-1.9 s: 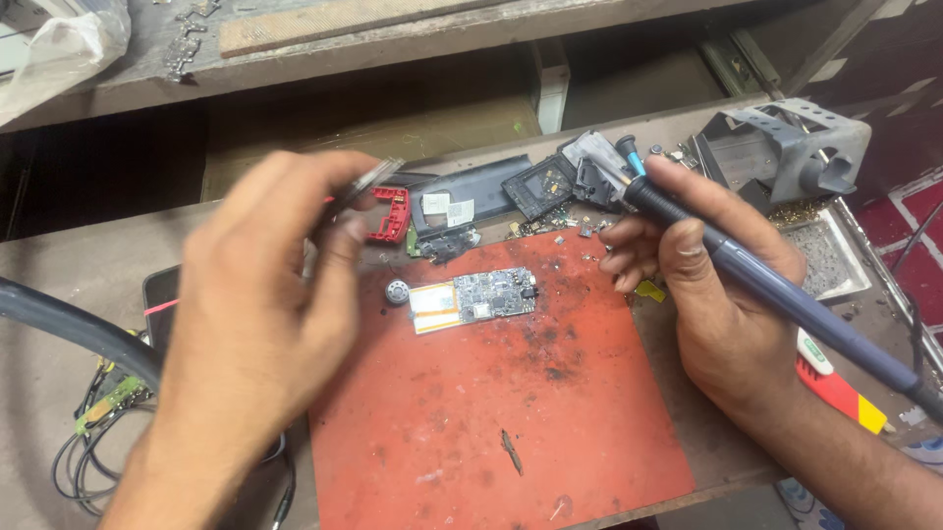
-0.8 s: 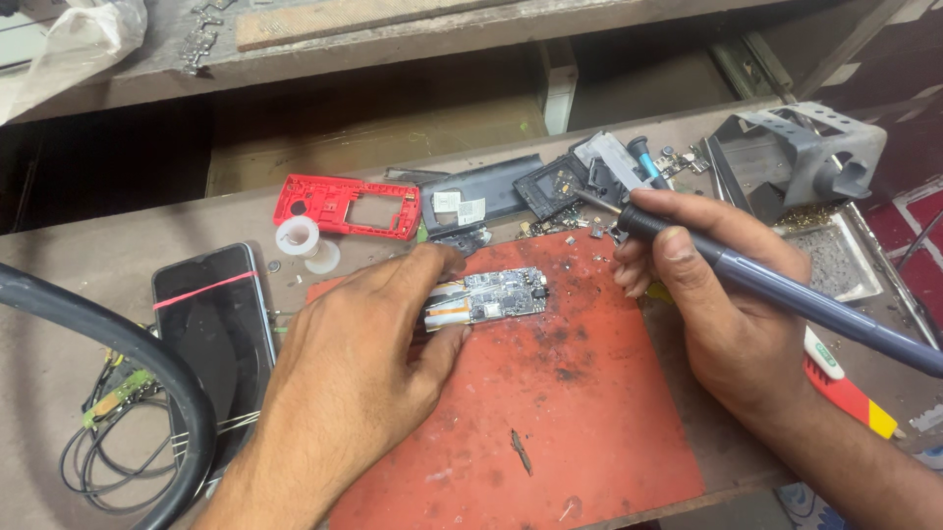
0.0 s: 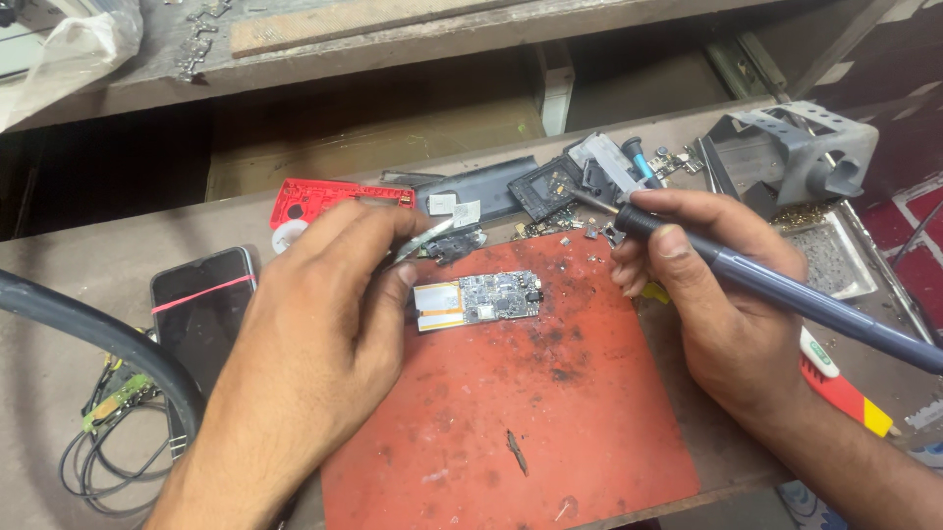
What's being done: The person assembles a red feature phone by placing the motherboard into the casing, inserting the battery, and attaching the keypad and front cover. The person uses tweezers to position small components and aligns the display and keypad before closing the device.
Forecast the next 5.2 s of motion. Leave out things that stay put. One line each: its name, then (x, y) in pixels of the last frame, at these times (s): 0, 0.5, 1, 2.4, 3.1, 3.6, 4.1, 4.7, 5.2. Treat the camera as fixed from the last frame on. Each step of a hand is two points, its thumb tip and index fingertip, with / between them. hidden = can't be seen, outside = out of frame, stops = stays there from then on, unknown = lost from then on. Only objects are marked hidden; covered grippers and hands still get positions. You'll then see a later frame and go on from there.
metal tweezers: (413, 244) (327, 144) (600, 128) (746, 203) (691, 189) (699, 183) (692, 184) (683, 185) (683, 185)
blue soldering iron: (756, 274) (776, 273) (914, 232) outside (886, 187) stops
phone motherboard with display: (477, 299) (477, 299) (477, 299) (477, 299) (477, 299) (477, 299) (477, 299) (442, 294) (470, 273)
red phone casing: (343, 202) (343, 202) (343, 202) (343, 202) (343, 202) (381, 213) (400, 162) (343, 172) (343, 208)
small round speaker: (397, 286) (397, 286) (397, 286) (397, 286) (397, 286) (397, 286) (397, 286) (397, 286) (425, 282)
left hand: (401, 270)/(417, 223) (319, 170)/(333, 136) (555, 172)/(593, 129) (687, 228)/(726, 192) (499, 163)/(514, 74) (310, 231)/(379, 178) (346, 195)/(395, 118) (414, 180)/(347, 64) (379, 191)/(333, 94)
right hand: (663, 234)/(639, 204) (669, 233)/(646, 229) (807, 197)/(808, 183) (830, 205)/(871, 223) (708, 216)/(717, 199) (703, 218)/(717, 198) (621, 233)/(637, 183) (452, 322)/(441, 282) (494, 287)/(486, 264)

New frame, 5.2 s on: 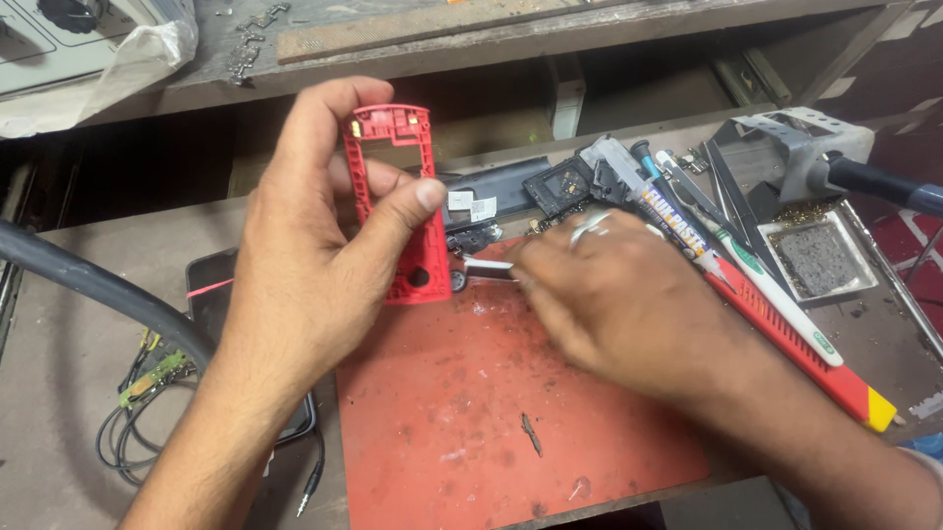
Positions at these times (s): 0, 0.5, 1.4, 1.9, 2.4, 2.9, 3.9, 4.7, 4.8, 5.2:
phone motherboard with display: (504, 271) (617, 231) (593, 227) (560, 236) (505, 243) (512, 260) (517, 263) (497, 287) (507, 276) (503, 293)
red phone casing: (398, 203) (469, 305) (484, 280) (476, 281) (476, 281) (476, 281) (476, 281) (475, 284) (483, 271) (490, 288)
small round speaker: (457, 280) (555, 248) (538, 243) hidden hidden hidden (445, 272) (450, 261) (451, 260) (478, 247)
left hand: (427, 189)/(388, 99) (464, 264)/(471, 236) (467, 323)/(467, 247) (506, 281)/(500, 168) (466, 266)/(459, 206) (486, 281)/(477, 216) (443, 292)/(454, 212) (417, 302)/(429, 233) (411, 278)/(422, 217) (458, 279)/(453, 232)
right hand: (526, 284)/(519, 263) (637, 200)/(608, 206) (611, 183)/(575, 186) (572, 197)/(536, 210) (535, 295)/(505, 214) (511, 307)/(487, 211) (519, 290)/(485, 182) (509, 322)/(474, 200) (506, 315)/(492, 184) (484, 327)/(524, 198)

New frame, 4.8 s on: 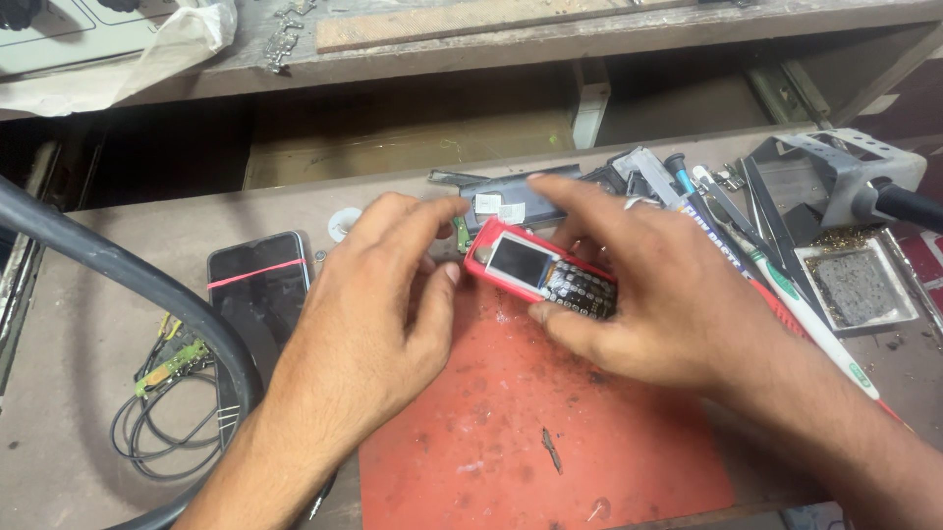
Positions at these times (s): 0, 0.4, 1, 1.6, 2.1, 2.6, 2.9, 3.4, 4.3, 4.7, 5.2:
phone motherboard with display: (551, 275) (542, 293) (556, 314) (549, 305) (566, 334) (563, 333) (564, 334) (572, 343) (572, 352) stops
red phone casing: (539, 271) (541, 289) (550, 290) (547, 295) (555, 298) (551, 300) (549, 297) (559, 299) (563, 305) stops
small round speaker: (483, 255) (512, 242) (513, 242) (515, 242) (517, 245) (518, 248) (519, 248) (531, 245) (544, 250) (548, 256) (556, 252)
left hand: (449, 273)/(462, 210) (495, 275)/(491, 227) (538, 318)/(532, 280) (522, 320)/(494, 238) (495, 301)/(519, 267) (476, 257)/(478, 219) (487, 251)/(495, 212) (502, 259)/(506, 207) (515, 260)/(509, 200) (524, 268)/(498, 198) (518, 269)/(507, 214)
right hand: (543, 315)/(536, 179) (516, 326)/(565, 195) (624, 275)/(611, 169) (560, 317)/(533, 235) (589, 379)/(583, 318) (559, 243)/(542, 216) (549, 252)/(541, 226) (569, 246)/(555, 234) (552, 253)/(543, 242) (558, 258)/(550, 251) (570, 246)/(550, 244)

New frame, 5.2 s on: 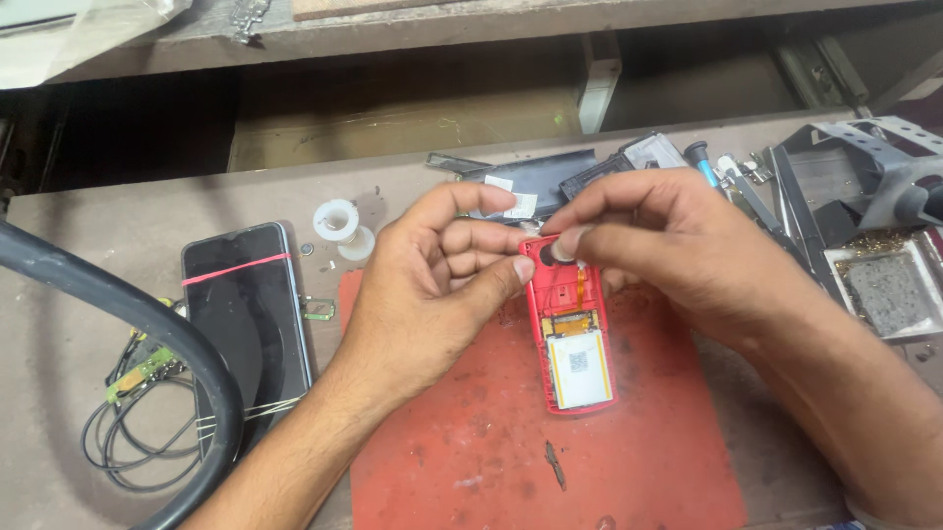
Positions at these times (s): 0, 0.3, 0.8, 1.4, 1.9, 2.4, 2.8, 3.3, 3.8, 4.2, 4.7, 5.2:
phone motherboard with display: (578, 365) (582, 367) (581, 363) (577, 368) (572, 369) (570, 374) (573, 376) (574, 380) (568, 380) (561, 382) (563, 377) (557, 384)
red phone casing: (569, 324) (571, 326) (571, 323) (568, 327) (565, 328) (566, 332) (569, 334) (570, 338) (564, 338) (557, 340) (561, 336) (554, 341)
small round speaker: (561, 252) (565, 258) (565, 258) (564, 265) (557, 267) (545, 264) (550, 267) (552, 271) (546, 269) (545, 269) (555, 263) (550, 269)
left hand: (520, 270)/(510, 210) (526, 270)/(527, 219) (526, 268)/(528, 224) (550, 277)/(557, 239) (551, 284)/(563, 251) (547, 281)/(539, 252) (549, 282)/(544, 253) (555, 282)/(550, 253) (549, 281)/(540, 254) (549, 281)/(542, 256) (518, 262)/(542, 246) (538, 268)/(536, 261)
right hand: (577, 246)/(555, 244) (580, 240)/(553, 234) (588, 280)/(569, 252) (605, 269)/(596, 271) (599, 271)/(594, 272) (602, 276)/(576, 267) (582, 266)/(590, 259) (586, 271)/(560, 230) (588, 274)/(553, 245) (584, 280)/(553, 253) (576, 272)/(555, 242) (576, 274)/(551, 249)

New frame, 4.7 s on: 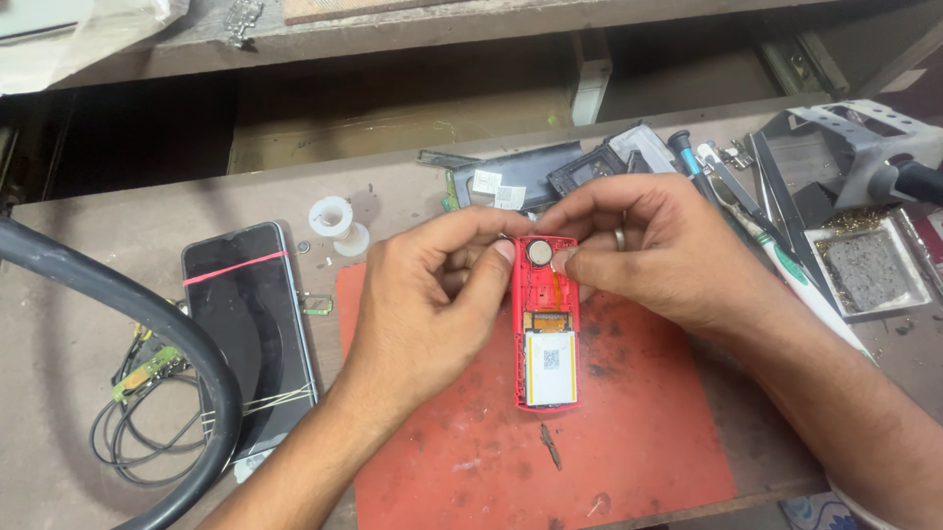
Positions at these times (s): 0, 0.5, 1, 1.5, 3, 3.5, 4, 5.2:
left hand: (503, 251)/(526, 235) (522, 257)/(521, 251) (524, 263)/(523, 259) (485, 243)/(501, 229) (517, 265)/(529, 255) (515, 259)/(523, 247) (516, 257)/(517, 243) (513, 256)/(525, 240)

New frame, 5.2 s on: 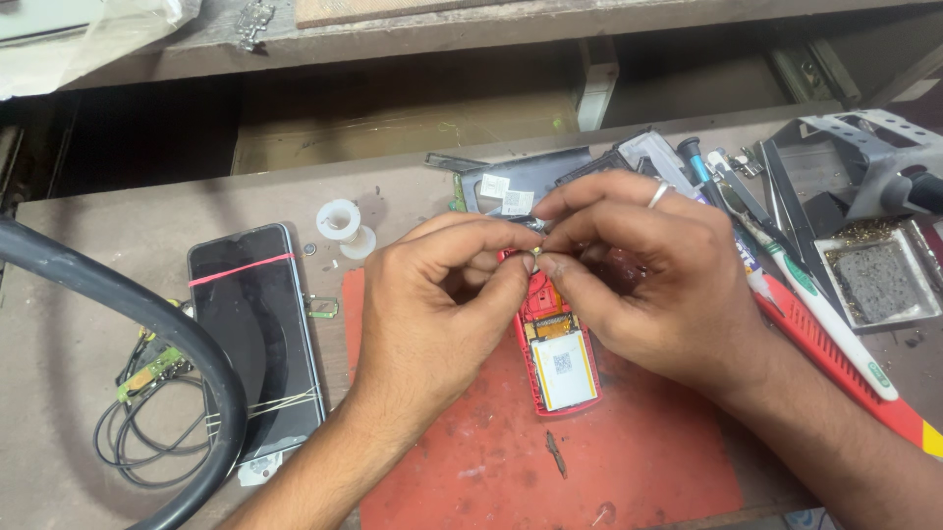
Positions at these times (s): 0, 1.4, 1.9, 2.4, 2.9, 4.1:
left hand: (521, 263)/(534, 248) (517, 257)/(505, 224) (520, 259)/(508, 220) (520, 260)/(508, 221) (518, 262)/(506, 218) (531, 271)/(506, 236)
right hand: (558, 262)/(555, 249) (570, 260)/(552, 225) (566, 256)/(553, 238) (555, 262)/(537, 233) (558, 265)/(553, 241) (572, 268)/(539, 238)

